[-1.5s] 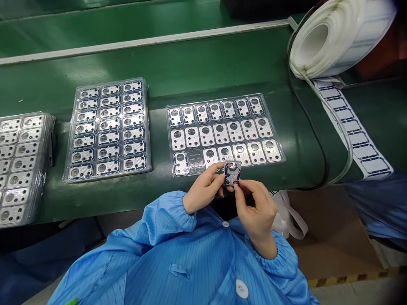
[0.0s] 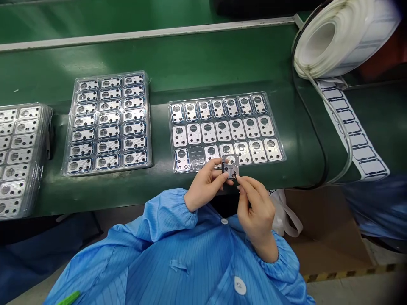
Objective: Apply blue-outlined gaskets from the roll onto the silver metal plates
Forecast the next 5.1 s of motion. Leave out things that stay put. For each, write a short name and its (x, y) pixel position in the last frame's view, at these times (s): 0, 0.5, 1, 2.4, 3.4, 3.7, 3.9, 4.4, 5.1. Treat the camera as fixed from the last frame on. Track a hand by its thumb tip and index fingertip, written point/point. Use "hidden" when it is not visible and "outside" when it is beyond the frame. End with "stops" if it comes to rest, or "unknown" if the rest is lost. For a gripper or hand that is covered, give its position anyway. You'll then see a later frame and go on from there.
right hand: (243, 191)/(235, 176) (239, 193)/(235, 179) (238, 190)/(235, 176) (234, 190)/(233, 183) (240, 187)/(238, 177) (241, 186)/(238, 177) (241, 187)/(238, 177) (247, 188)/(237, 179) (246, 187)/(237, 177)

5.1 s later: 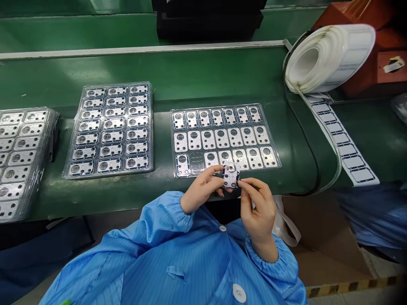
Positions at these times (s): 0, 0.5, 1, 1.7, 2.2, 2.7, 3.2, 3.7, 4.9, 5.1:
left hand: (229, 180)/(229, 170) (225, 177)/(229, 170) (233, 183)/(229, 171) (242, 191)/(233, 174) (240, 195)/(235, 176) (242, 193)/(238, 174) stops
right hand: (245, 192)/(236, 181) (244, 192)/(236, 182) (245, 193)/(236, 183) (241, 195)/(233, 184) (244, 192)/(237, 185) (247, 187)/(244, 172) (250, 180)/(246, 172) (243, 179)/(243, 179) stops

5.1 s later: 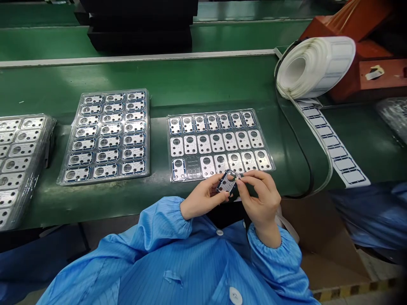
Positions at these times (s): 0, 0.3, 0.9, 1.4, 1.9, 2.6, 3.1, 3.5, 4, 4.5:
right hand: (239, 180)/(240, 181) (239, 180)/(240, 181) (243, 182)/(246, 178) (235, 179)/(235, 178) (238, 182)/(239, 179) (244, 179)/(241, 176) (243, 187)/(240, 184) (247, 181)/(244, 179) stops

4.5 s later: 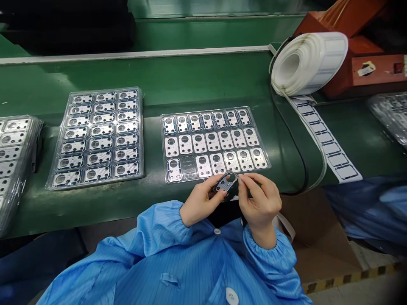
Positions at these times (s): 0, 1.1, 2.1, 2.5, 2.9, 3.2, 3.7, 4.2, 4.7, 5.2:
silver metal plate: (226, 182) (228, 180) (228, 185) (229, 186) (232, 185) (231, 185) (230, 185) (223, 198) (219, 197) (213, 189)
blue-outlined gasket: (226, 182) (228, 180) (228, 185) (229, 186) (232, 185) (231, 185) (230, 185) (223, 198) (219, 197) (213, 189)
left hand: (228, 192)/(230, 176) (233, 191)/(225, 184) (233, 193)/(228, 194) (233, 194)/(229, 194) (230, 194)/(229, 194) (233, 193)/(228, 195) (234, 195)/(229, 189) (230, 190)/(229, 195) (226, 182)/(219, 191) (212, 170)/(210, 182)
right hand: (241, 181)/(239, 176) (237, 183)/(242, 170) (237, 187)/(234, 184) (238, 185)/(234, 180) (239, 186)/(244, 172) (251, 188)/(254, 173) (241, 185)/(240, 194) (234, 193)/(237, 205) (232, 193)/(226, 205) (214, 202)/(210, 188)

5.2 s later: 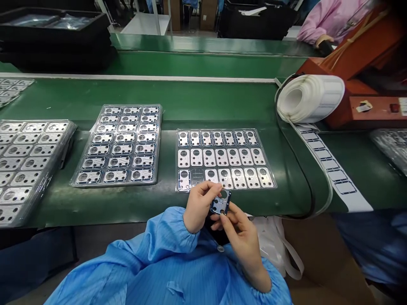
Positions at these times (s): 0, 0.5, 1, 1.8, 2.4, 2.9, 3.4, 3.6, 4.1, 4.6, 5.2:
silver metal plate: (220, 202) (234, 198) (214, 214) (198, 176) stops
blue-outlined gasket: (220, 202) (234, 198) (214, 214) (198, 176) stops
blue-outlined gasket: hidden hidden hidden hidden hidden hidden (288, 221) (311, 236) (325, 260) (328, 261) (334, 272)
white gasket backing strip: hidden hidden hidden hidden (300, 208) (301, 213) (301, 219) (329, 229) (352, 254) (354, 256) (338, 254)
left hand: (223, 183)/(219, 194) (235, 204)/(223, 210) (217, 200)/(218, 199) (226, 197)/(234, 193) (263, 239)/(263, 238) unknown
right hand: (221, 214)/(218, 201) (234, 209)/(231, 200) (221, 221)/(214, 212) (269, 223)/(258, 212) unknown

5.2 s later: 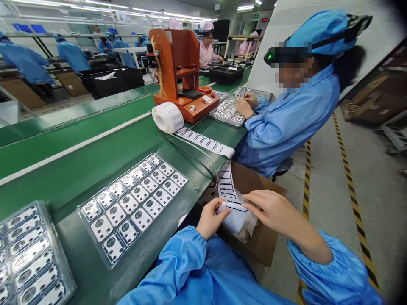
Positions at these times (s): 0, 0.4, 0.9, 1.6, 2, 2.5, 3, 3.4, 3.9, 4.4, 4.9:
silver metal plate: (141, 219) (141, 219) (141, 219) (144, 222) (167, 221) (170, 218) stops
blue-outlined gasket: (236, 206) (240, 211) (220, 210) (180, 213) (181, 205) (172, 220) (170, 221) (169, 221) stops
white gasket backing strip: (230, 195) (228, 201) (204, 217) hidden hidden hidden hidden hidden hidden hidden hidden
left hand: (232, 210)/(228, 206) (232, 210)/(228, 214) (196, 232)/(195, 221) (145, 226)/(141, 215) (164, 220)/(163, 212) (163, 219)/(167, 213) stops
right hand: (244, 203)/(240, 200) (254, 214)/(248, 213) (228, 213)/(222, 207) (190, 214)/(185, 213) (183, 213)/(186, 210) (177, 224)/(179, 222) (176, 224)/(177, 223) (175, 223)/(175, 224) (175, 226)/(171, 226) stops

